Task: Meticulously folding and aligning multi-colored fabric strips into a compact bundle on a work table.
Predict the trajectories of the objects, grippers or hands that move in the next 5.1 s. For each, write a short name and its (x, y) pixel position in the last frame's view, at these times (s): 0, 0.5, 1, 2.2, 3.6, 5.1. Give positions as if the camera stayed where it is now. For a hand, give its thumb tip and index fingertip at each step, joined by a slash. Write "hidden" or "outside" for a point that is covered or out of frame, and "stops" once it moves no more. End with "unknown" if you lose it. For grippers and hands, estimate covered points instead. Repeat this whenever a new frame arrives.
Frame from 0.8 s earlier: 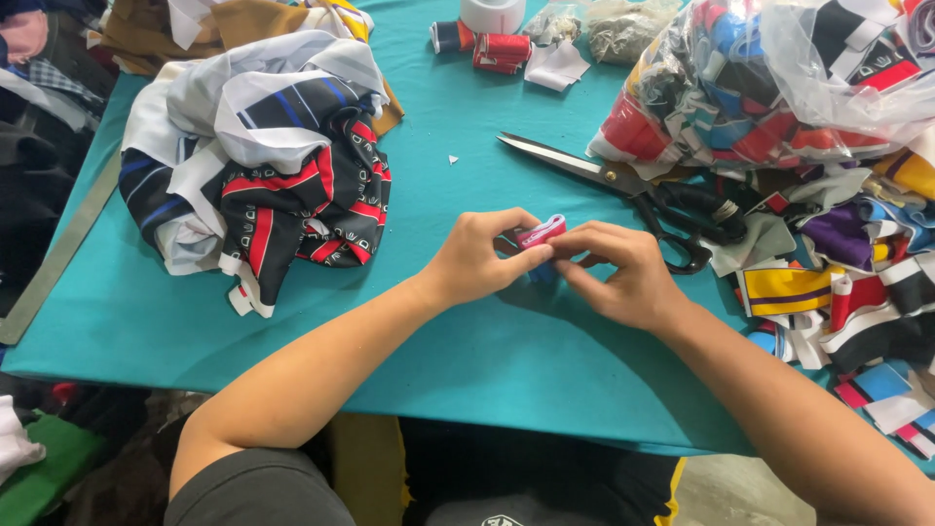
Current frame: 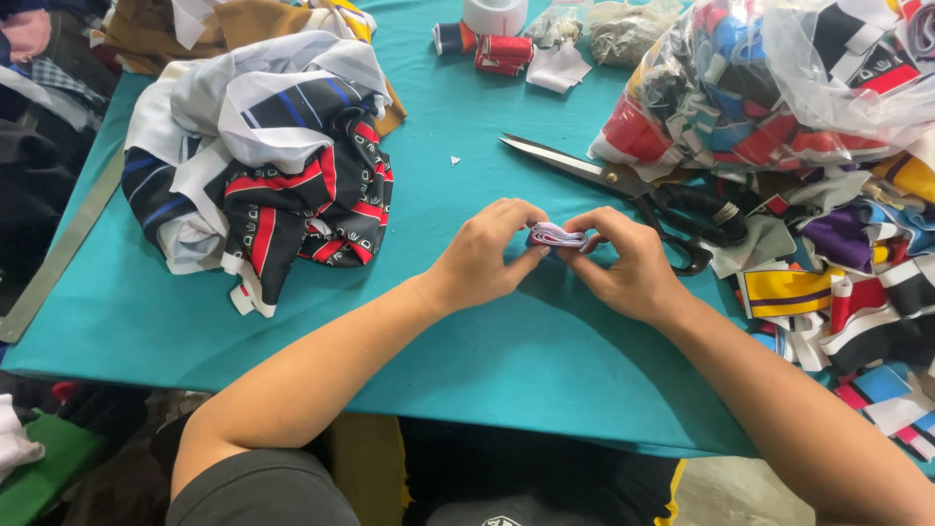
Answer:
blue, pink and white fabric strip bundle: (557, 238) (562, 240) (555, 242) (549, 268) (553, 256) (551, 240)
left hand: (543, 247)/(549, 223) (544, 253)/(549, 224) (539, 251)/(537, 245) (548, 259)/(549, 245) (541, 255)/(544, 241) (544, 247)/(538, 232)
right hand: (562, 250)/(564, 235) (567, 246)/(563, 237) (557, 254)/(544, 209) (560, 253)/(557, 243) (562, 257)/(554, 245) (565, 255)/(549, 230)

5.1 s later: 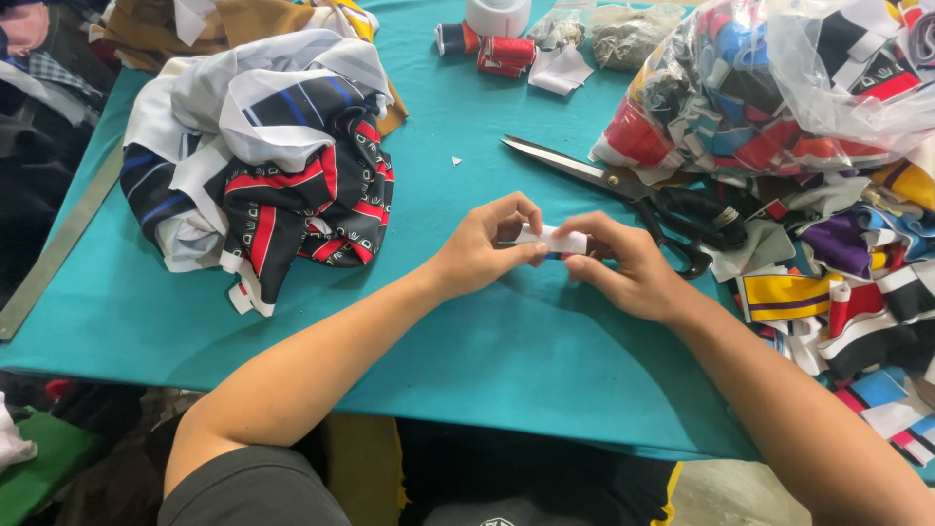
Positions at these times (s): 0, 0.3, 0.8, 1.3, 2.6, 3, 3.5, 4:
blue, pink and white fabric strip bundle: (552, 243) (562, 243) (570, 233) (631, 180) hidden hidden hidden (829, 2)
left hand: (545, 249)/(539, 234) (558, 260)/(551, 229) (561, 250)/(573, 224) (616, 194)/(629, 170) (596, 209)/(599, 210) stops
right hand: (566, 257)/(550, 232) (570, 256)/(564, 228) (576, 244)/(584, 217) (636, 191)/(645, 171) outside outside (797, 23)/outside (829, 56)/(865, 5)

